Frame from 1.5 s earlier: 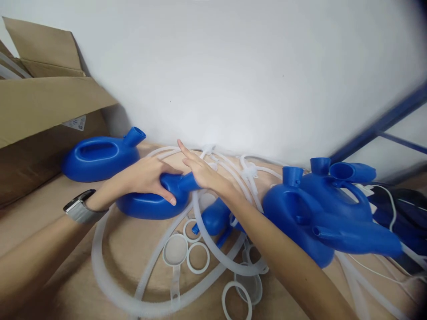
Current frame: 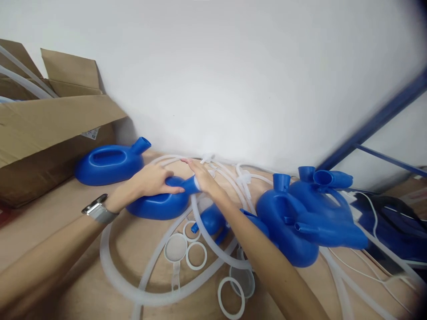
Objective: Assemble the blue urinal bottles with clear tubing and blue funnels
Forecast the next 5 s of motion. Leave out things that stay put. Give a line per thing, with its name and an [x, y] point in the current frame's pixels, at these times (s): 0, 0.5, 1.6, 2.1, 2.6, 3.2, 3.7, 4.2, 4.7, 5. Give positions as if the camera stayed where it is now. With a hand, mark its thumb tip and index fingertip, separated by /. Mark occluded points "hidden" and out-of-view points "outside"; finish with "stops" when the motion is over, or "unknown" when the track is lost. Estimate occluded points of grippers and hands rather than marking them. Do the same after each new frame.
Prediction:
clear corrugated tube with cap: [132, 293] [132, 293] [132, 293] [132, 293] [131, 292] [130, 290] [126, 291] [122, 284] [128, 264] [135, 255]
right hand: [188, 160]/[177, 160] [187, 166]/[175, 166] [208, 184]/[210, 171] [197, 171]/[199, 166] unknown

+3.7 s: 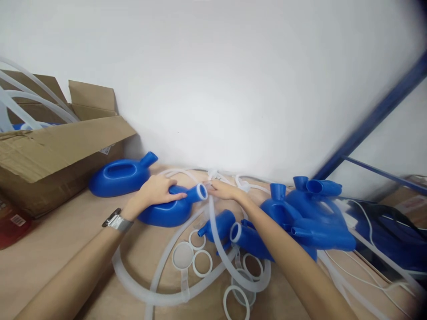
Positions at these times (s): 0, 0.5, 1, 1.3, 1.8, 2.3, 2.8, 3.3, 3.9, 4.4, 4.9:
clear corrugated tube with cap: [141, 293] [144, 280] [147, 263] [149, 259] [150, 258] [150, 258] [149, 255] stops
left hand: [187, 193]/[172, 190] [186, 194]/[171, 191] [186, 193]/[173, 190] [186, 194]/[173, 190] [186, 197]/[174, 189] [188, 198]/[175, 190] [188, 196]/[172, 191] [187, 196]/[174, 189] [190, 197]/[189, 186] [190, 196]/[182, 191] [191, 196]/[177, 192]
right hand: [203, 191]/[200, 189] [212, 175]/[210, 179] [209, 179]/[211, 179] [187, 192]/[196, 183] [193, 206]/[195, 181] [188, 210]/[190, 176] [223, 178]/[219, 187] [205, 174]/[192, 177] [196, 178]/[189, 178] [195, 183]/[183, 184] [199, 178]/[190, 184]

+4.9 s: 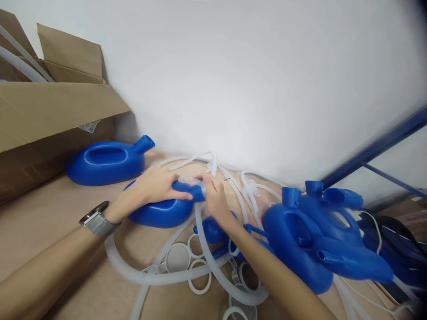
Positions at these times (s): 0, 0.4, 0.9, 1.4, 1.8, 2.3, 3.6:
left hand: [192, 195]/[175, 187] [188, 178]/[177, 187] [189, 185]/[178, 187] stops
right hand: [204, 175]/[192, 181] [199, 173]/[192, 182] [190, 177]/[195, 181] [193, 178]/[197, 180] [193, 183]/[199, 179] [194, 183]/[199, 180] [208, 259]/[200, 224]

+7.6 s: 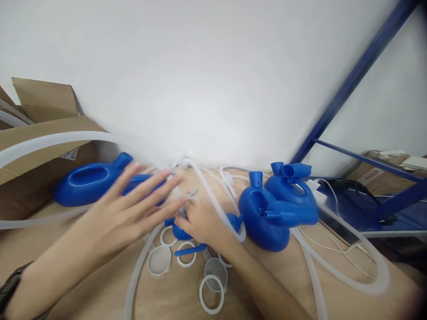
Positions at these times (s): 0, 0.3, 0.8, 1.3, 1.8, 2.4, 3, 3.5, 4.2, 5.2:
clear corrugated tube with cap: [33, 144] [56, 151] [70, 179] [67, 185] [63, 189] [55, 203] [27, 214] [3, 213] outside outside
blue funnel: [185, 228] [198, 238] [219, 204] [220, 201] [218, 203] [216, 203] [215, 193] [223, 211] [227, 215] [225, 199]
left hand: [145, 211]/[179, 205] [173, 194]/[176, 194] [169, 196]/[168, 193] [177, 200]/[179, 191] [185, 203]/[178, 206] [193, 199]/[183, 215] [180, 192]/[175, 203] [183, 201]/[164, 231] [193, 217]/[177, 240] [184, 212]/[190, 193]
right hand: [176, 214]/[180, 211] [181, 207]/[183, 203] [219, 169]/[214, 181] [223, 166]/[219, 181] [221, 171]/[213, 183] [216, 180]/[206, 181] [216, 181]/[221, 183] [229, 210]/[232, 208] [231, 194]/[235, 201] [231, 180]/[231, 186]

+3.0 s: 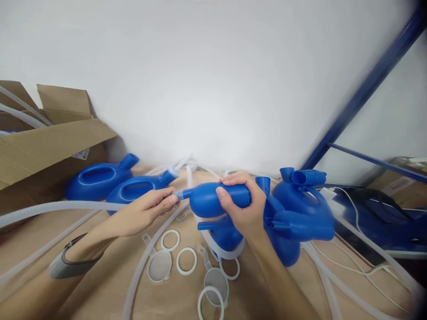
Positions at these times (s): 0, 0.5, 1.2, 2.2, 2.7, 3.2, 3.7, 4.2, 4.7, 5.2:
clear corrugated tube with cap: [30, 211] [3, 210] outside [3, 183] outside outside outside outside outside outside
blue funnel: [217, 199] [221, 220] [226, 224] [225, 206] [224, 219] [223, 213] [223, 213] [219, 220] [221, 224] [225, 196]
left hand: [180, 196]/[176, 207] [181, 206]/[162, 236] [191, 224]/[174, 247] [183, 218]/[191, 197] [186, 223]/[192, 224] [172, 219]/[195, 199] [180, 209]/[179, 197] [177, 215]/[183, 212] [183, 212]/[183, 215] [189, 210]/[191, 193]
right hand: [218, 187]/[223, 188] [229, 220]/[232, 218] [233, 202]/[237, 209] [234, 186]/[234, 192] [233, 195]/[231, 204] [234, 186]/[232, 196] [235, 179]/[232, 192] [231, 194]/[231, 206] [234, 207]/[232, 212] [238, 180]/[236, 188]

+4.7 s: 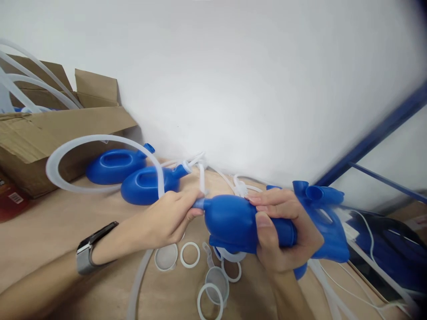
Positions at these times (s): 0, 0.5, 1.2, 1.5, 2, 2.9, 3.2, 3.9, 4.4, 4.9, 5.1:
clear corrugated tube with cap: [55, 157] [52, 144] [36, 135] [34, 130] [35, 117] [28, 153] [22, 120] [21, 138] [22, 196] [8, 170] [6, 169]
blue funnel: [243, 224] [244, 198] [250, 211] [249, 212] [246, 203] [243, 192] [240, 190] [241, 195] [235, 192] stops
left hand: [202, 206]/[200, 209] [207, 206]/[212, 189] [200, 193]/[209, 209] [203, 195]/[203, 214] [205, 201]/[186, 223] [206, 189]/[206, 205] [203, 185]/[204, 200] [203, 193]/[182, 214] [205, 199]/[183, 210] [208, 196]/[184, 214] [207, 193]/[184, 212]
right hand: [257, 209]/[256, 215] [260, 185]/[257, 192] [274, 209]/[274, 206] [267, 213]/[267, 210] unknown

